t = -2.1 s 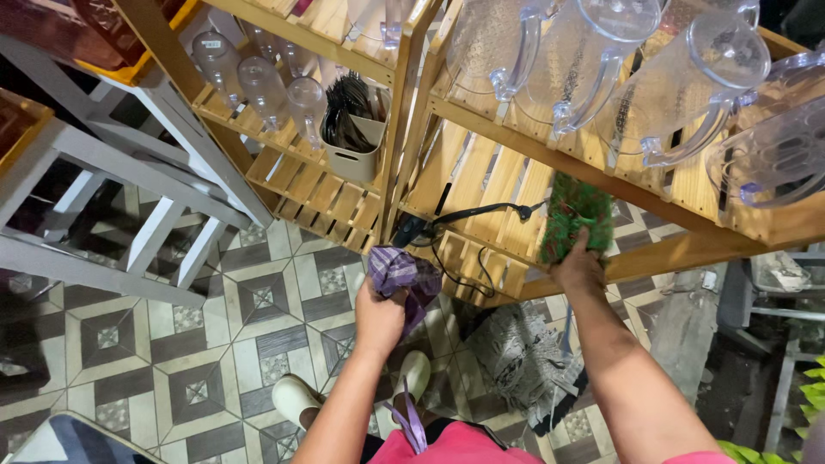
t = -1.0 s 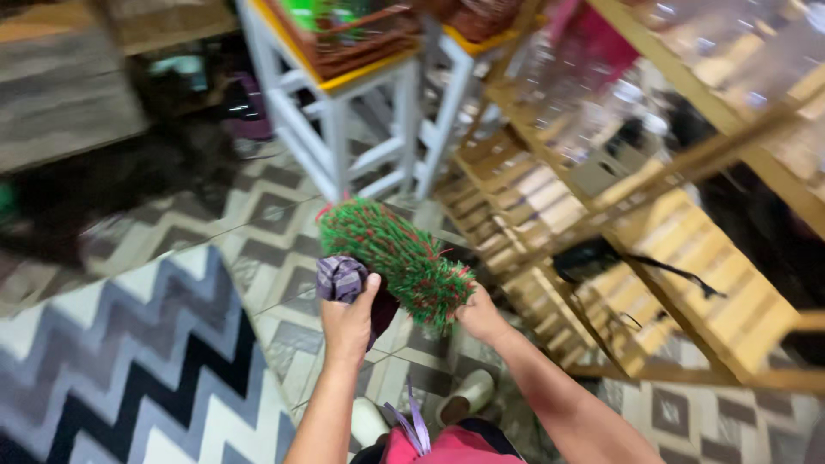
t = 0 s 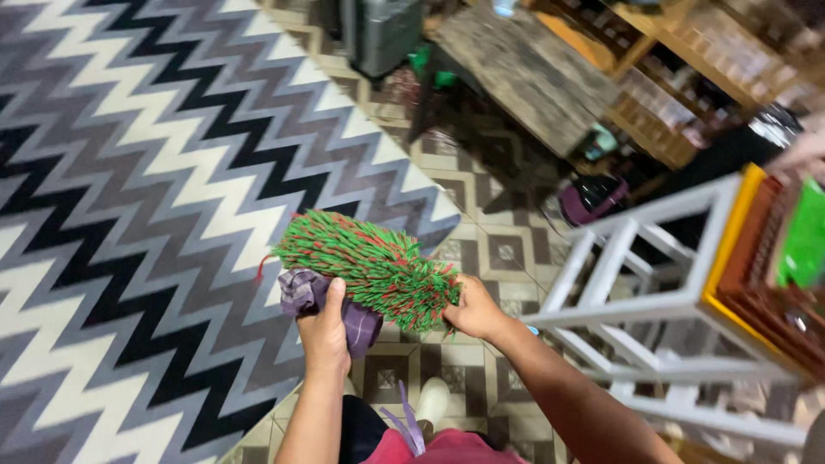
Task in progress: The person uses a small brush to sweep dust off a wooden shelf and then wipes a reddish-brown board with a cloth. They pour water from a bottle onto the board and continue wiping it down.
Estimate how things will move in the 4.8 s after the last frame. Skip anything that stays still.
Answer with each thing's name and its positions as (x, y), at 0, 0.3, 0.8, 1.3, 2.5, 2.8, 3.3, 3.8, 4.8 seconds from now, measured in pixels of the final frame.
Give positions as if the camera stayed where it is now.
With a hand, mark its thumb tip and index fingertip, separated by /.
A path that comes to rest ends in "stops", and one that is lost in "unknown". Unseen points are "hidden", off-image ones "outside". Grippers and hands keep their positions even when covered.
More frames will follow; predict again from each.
green and red duster with blue handle: (376, 273) (301, 285) (122, 357) outside outside outside outside outside hidden
purple checked cloth: (327, 307) (270, 333) (68, 448) outside outside outside outside outside hidden
left hand: (340, 282)/(325, 265) (261, 300)/(255, 293) (44, 419)/(23, 412) outside outside outside outside outside unknown
right hand: (439, 306)/(424, 283) (379, 294)/(348, 268) (232, 320)/(177, 297) (72, 325)/(28, 320) outside outside outside outside unknown

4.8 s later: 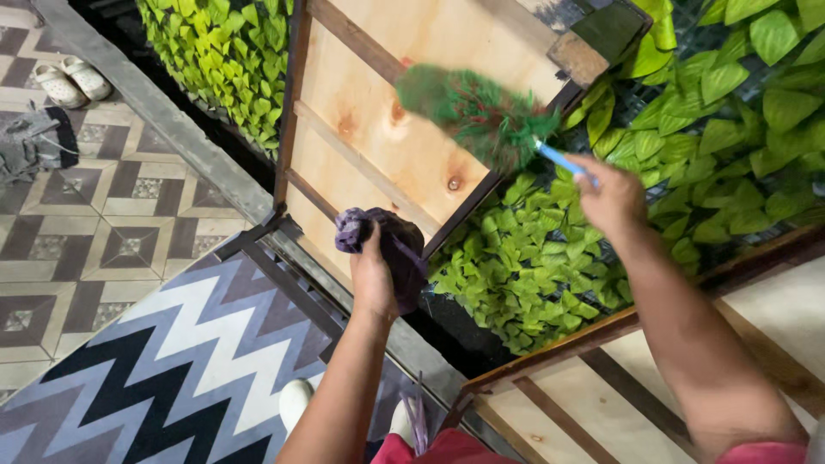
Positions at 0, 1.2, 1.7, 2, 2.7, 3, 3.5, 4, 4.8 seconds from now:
green and red duster with blue handle: (487, 121) (506, 20) (435, 59) (467, 22) (436, 52) (474, 32) (504, 33) (439, 123) (461, 94)
purple checked cloth: (387, 251) (373, 255) (370, 254) (372, 255) (371, 254) (369, 254) (367, 251) (370, 237) (367, 254)
left hand: (373, 222)/(387, 215) (357, 230)/(361, 223) (355, 230)/(368, 224) (356, 231)/(369, 222) (355, 233)/(363, 224) (351, 231)/(355, 220) (353, 225)/(355, 216) (379, 239)/(370, 216) (375, 254)/(375, 234)
right hand: (578, 178)/(570, 158) (547, 114)/(544, 98) (513, 113)/(513, 109) (526, 83)/(523, 71) (527, 83)/(527, 77) (550, 93)/(547, 81) (559, 136)/(558, 122) (530, 186)/(524, 177) (531, 215)/(531, 200)

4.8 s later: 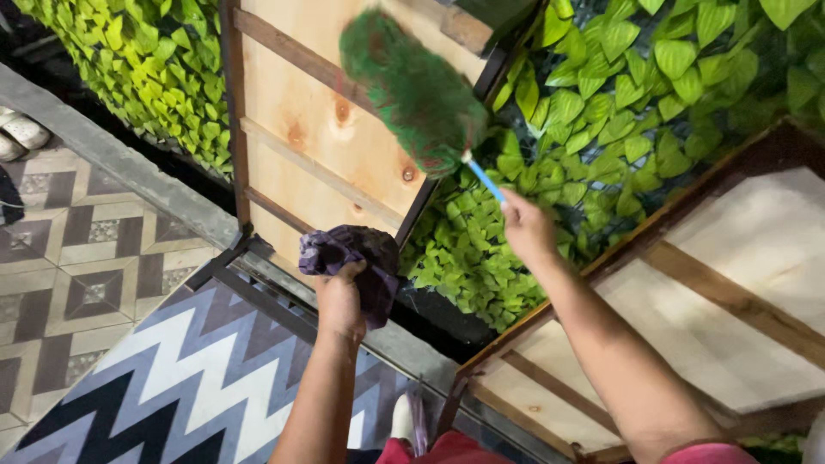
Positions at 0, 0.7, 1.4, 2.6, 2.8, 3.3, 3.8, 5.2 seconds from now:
green and red duster with blue handle: (423, 103) (452, 168) (440, 183) (423, 141) (405, 121) (399, 103) (387, 143) (398, 186)
purple checked cloth: (355, 266) (362, 280) (424, 286) (278, 290) (276, 303) (292, 315) stops
left hand: (362, 264)/(359, 245) (347, 257)/(346, 250) (418, 258)/(415, 273) (336, 233)/(338, 180) (336, 256)/(328, 196) (346, 264)/(343, 212) (346, 270)/(338, 210) (353, 277)/(354, 232)
right hand: (505, 207)/(504, 193) (532, 214)/(527, 204) (512, 220)/(506, 211) (486, 198)/(484, 189) (478, 177)/(476, 171) (459, 169)/(456, 163) (452, 162)/(451, 159) (473, 260)/(472, 250)

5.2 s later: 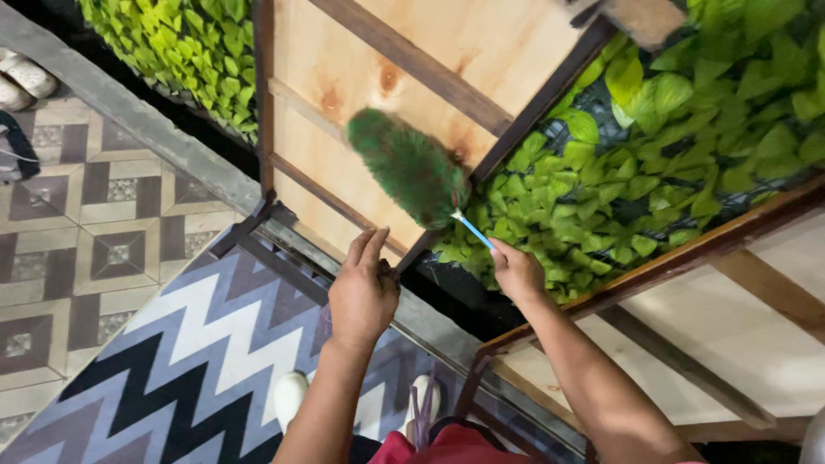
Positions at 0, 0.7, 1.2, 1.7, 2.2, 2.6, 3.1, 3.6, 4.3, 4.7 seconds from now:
green and red duster with blue handle: (418, 174) (434, 206) (423, 217) (421, 207) (422, 197) (416, 174) (406, 172) (422, 160) (394, 195) (398, 193)
purple checked cloth: (324, 325) (285, 305) (320, 284) (346, 278) (356, 285) (361, 284) (357, 281) (360, 287) stops
left hand: (384, 278)/(384, 232) (346, 279)/(356, 229) (370, 264)/(375, 226) (382, 264)/(390, 230) (392, 268)/(399, 233) (394, 266)/(400, 231) (390, 255)/(394, 223) (389, 256)/(387, 223) stops
right hand: (494, 251)/(492, 240) (493, 258)/(493, 249) (485, 262)/(483, 256) (482, 258)/(482, 250) (487, 233)/(487, 225) (476, 217)/(476, 210) (456, 190)/(456, 187) (452, 165)/(448, 160) (451, 224)/(450, 219) (448, 238)/(448, 237)

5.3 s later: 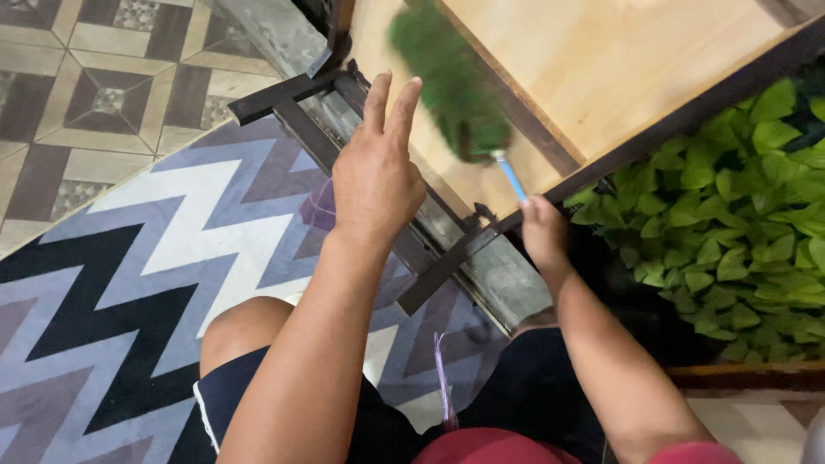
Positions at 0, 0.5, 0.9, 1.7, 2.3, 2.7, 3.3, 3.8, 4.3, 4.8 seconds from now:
green and red duster with blue handle: (458, 97) (464, 198) (458, 164) (422, 67) (417, 75) (417, 89) (357, 98) (366, 108) (353, 121) (425, 66)
purple checked cloth: (320, 206) (330, 208) (330, 208) (314, 204) (309, 210) (315, 213) (314, 212) (308, 204) (313, 236) (297, 178)
left hand: (394, 167)/(411, 82) (408, 170)/(429, 93) (408, 173)/(431, 97) (407, 146)/(407, 63) (412, 155)/(404, 70) (413, 167)/(411, 80) (410, 173)/(423, 86) (407, 180)/(457, 99) (426, 198)/(470, 119) (415, 172)/(468, 88)
right hand: (527, 204)/(522, 206) (539, 251)/(535, 257) (534, 234)/(528, 239) (473, 133)/(468, 139) (466, 147)/(460, 151) (465, 169)/(455, 173) (478, 197)/(472, 204) (498, 230)/(503, 229) (503, 225)/(505, 223) (524, 229)/(516, 228)

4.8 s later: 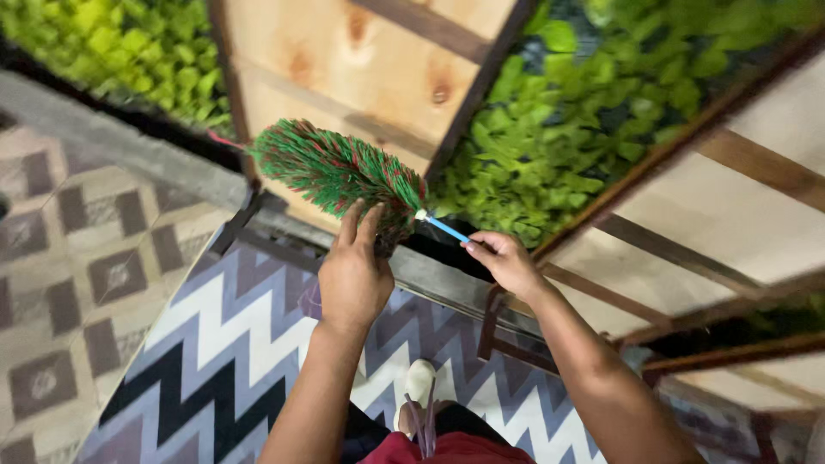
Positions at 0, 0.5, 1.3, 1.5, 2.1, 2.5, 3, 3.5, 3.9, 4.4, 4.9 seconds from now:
green and red duster with blue handle: (353, 178) (402, 169) (545, 280) (641, 321) (794, 256) outside outside outside outside outside outside
purple checked cloth: (311, 299) (274, 225) (487, 345) (567, 391) (797, 343) outside outside outside outside outside outside
left hand: (374, 261)/(379, 205) (347, 229)/(379, 188) (485, 337)/(530, 303) (561, 383)/(619, 354) (793, 337)/outside outside outside outside outside outside outside
right hand: (469, 247)/(465, 248) (452, 298)/(447, 299) (520, 436)/(505, 431) outside outside outside outside outside outside outside outside

